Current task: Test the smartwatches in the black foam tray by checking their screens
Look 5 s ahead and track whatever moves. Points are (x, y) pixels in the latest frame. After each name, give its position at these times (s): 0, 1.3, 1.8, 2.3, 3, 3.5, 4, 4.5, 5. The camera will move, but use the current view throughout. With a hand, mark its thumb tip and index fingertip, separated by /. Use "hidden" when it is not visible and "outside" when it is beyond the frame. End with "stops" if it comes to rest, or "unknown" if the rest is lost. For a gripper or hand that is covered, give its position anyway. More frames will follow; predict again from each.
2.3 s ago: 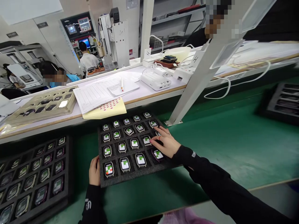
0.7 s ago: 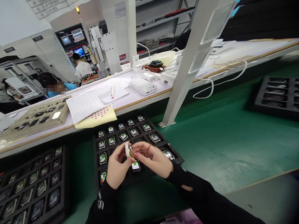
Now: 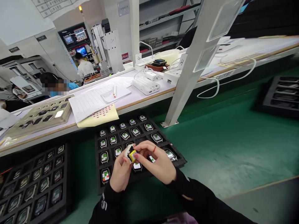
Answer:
silver smartwatch: (131, 154) (131, 158) (129, 157) (131, 159) (135, 159) (139, 156) (142, 144) stops
left hand: (126, 156)/(134, 145) (130, 163)/(134, 149) (124, 160)/(131, 149) (126, 164)/(132, 150) (141, 164)/(134, 148) (138, 164)/(134, 147) (94, 164)/(93, 157) (97, 174)/(95, 164) (98, 176)/(99, 164)
right hand: (135, 154)/(134, 150) (128, 159)/(137, 154) (132, 159)/(136, 162) (133, 165)/(139, 164) (142, 152)/(138, 155) (138, 164)/(135, 148) (142, 147)/(138, 139) (137, 152)/(134, 148) (124, 179)/(113, 169)

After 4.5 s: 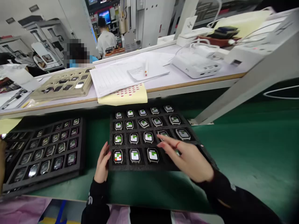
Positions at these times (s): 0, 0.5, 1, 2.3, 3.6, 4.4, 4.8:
left hand: (109, 152)/(106, 142) (109, 154)/(110, 143) (115, 156)/(109, 143) (109, 151)/(110, 143) stops
right hand: (162, 143)/(156, 137) (140, 164)/(130, 152) (140, 161)/(130, 150) (144, 165)/(133, 156) (143, 164)/(132, 155) (171, 161)/(158, 151) (192, 161)/(177, 151)

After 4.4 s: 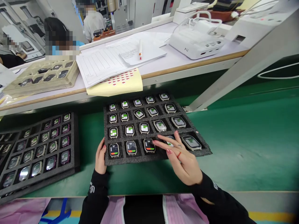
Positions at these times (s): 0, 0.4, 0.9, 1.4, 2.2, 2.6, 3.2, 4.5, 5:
left hand: (104, 145)/(104, 138) (104, 144)/(104, 137) (103, 143)/(104, 136) (104, 139)/(104, 134) (106, 140)/(107, 137) (104, 139)/(104, 134) (104, 131)/(104, 127) stops
right hand: (168, 151)/(155, 142) (189, 149)/(174, 141) (207, 149)/(189, 143) (219, 148)/(200, 142) (195, 147)/(194, 134) (198, 142)/(197, 130) (194, 126)/(180, 119) (165, 129)/(154, 127) (148, 132)/(138, 129)

